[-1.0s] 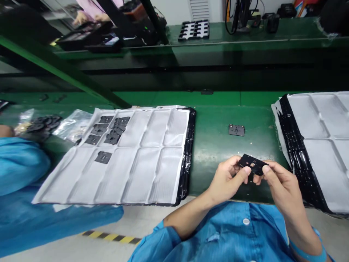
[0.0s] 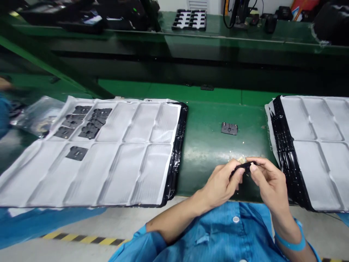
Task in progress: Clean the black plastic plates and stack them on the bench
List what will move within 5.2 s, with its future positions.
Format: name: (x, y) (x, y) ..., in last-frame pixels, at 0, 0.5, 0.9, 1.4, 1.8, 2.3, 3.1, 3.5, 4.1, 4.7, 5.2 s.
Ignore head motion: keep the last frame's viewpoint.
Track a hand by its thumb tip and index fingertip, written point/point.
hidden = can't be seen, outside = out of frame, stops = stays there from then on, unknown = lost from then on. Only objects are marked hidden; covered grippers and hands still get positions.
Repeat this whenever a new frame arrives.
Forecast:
black plastic plate: (244, 167) (246, 169) (244, 168) (245, 168) (238, 162) (229, 160) (246, 166) (244, 168) stops
left hand: (244, 170)/(241, 177) (241, 173)/(240, 178) (239, 170)/(237, 176) (240, 171)/(238, 177) (235, 165)/(232, 171) (231, 163)/(231, 165) (234, 163)/(233, 174) (234, 160)/(231, 171) stops
right hand: (249, 165)/(246, 164) (250, 165)/(243, 169) (251, 168)/(243, 167) (250, 168)/(242, 169) (255, 166)/(245, 164) (255, 163)/(248, 165) (248, 168)/(245, 180) (245, 172)/(242, 183) stops

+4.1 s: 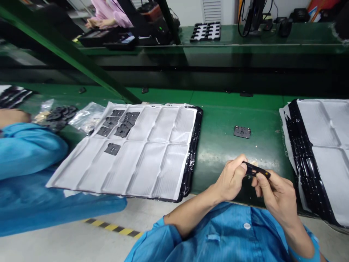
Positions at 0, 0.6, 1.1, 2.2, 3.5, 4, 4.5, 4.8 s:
left hand: (246, 163)/(243, 173) (247, 164)/(244, 173) (246, 163)/(243, 173) (247, 169)/(245, 173) (252, 161)/(251, 166) (249, 161)/(244, 170) (251, 164)/(247, 174) (252, 166)/(248, 176)
right hand: (258, 175)/(255, 187) (259, 174)/(257, 188) (258, 175)/(255, 186) (259, 171)/(258, 185) (259, 169)/(258, 184) (259, 174)/(255, 166) (265, 172)/(256, 172) (264, 170)/(255, 171)

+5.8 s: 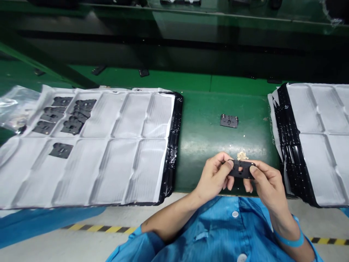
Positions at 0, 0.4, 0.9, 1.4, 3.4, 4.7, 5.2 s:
black plastic plate: (242, 170) (242, 170) (240, 169) (228, 147) (230, 129) stops
black plastic plate: (144, 73) (144, 73) (144, 73) (144, 73) hidden (250, 168) (245, 170)
left hand: (236, 159)/(231, 169) (238, 161)/(232, 169) (237, 164)/(234, 166) (221, 143)/(221, 144) unknown
right hand: (250, 165)/(240, 168) (250, 163)/(242, 173) (248, 162)/(241, 168) (241, 164)/(236, 157) (255, 162)/(243, 163) (251, 170)/(249, 169) (246, 169)/(243, 175)

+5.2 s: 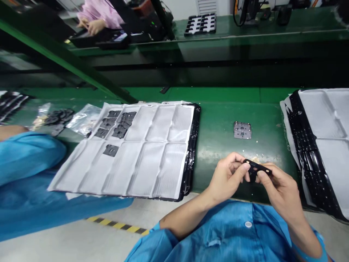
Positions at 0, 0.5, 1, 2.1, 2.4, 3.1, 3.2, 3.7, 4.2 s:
left hand: (252, 163)/(246, 167) (252, 161)/(251, 169) (252, 163)/(251, 169) (246, 171)/(253, 164) (250, 165)/(252, 168) (247, 163)/(254, 166) (248, 162)/(254, 166) (245, 159)/(250, 166) (246, 166)/(254, 165)
right hand: (259, 171)/(256, 177) (257, 175)/(256, 186) (257, 176)/(257, 189) (258, 173)/(259, 186) (257, 172)/(259, 186) (256, 172)/(258, 186) (256, 172)/(258, 186) (255, 171)/(253, 178) (261, 166)/(254, 169)

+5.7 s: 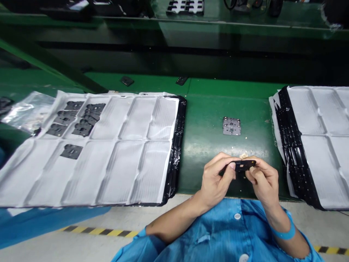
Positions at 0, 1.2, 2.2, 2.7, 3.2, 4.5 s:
black plastic plate: (241, 166) (243, 164) (243, 168) (246, 161) (267, 152) (220, 141)
left hand: (234, 164)/(242, 162) (236, 163)/(241, 164) (237, 166)/(242, 169) (228, 168)/(236, 162) (244, 167)/(238, 147) (224, 137)/(218, 140)
right hand: (250, 166)/(242, 164) (252, 163)/(246, 162) (252, 161)/(248, 165) (254, 158)/(250, 158) (278, 150)/(275, 151) (249, 162)/(244, 163)

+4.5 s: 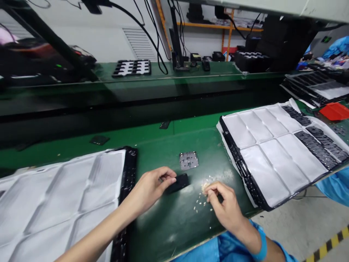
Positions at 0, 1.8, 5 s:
black plastic plate: (177, 183) (185, 170) (185, 170)
black plastic plate: (165, 124) (179, 122) (195, 202)
left hand: (177, 178)/(174, 182) (176, 126)/(176, 122) (188, 206)/(191, 213)
right hand: (208, 193)/(203, 196) (206, 187)/(203, 191) (197, 196)/(191, 202)

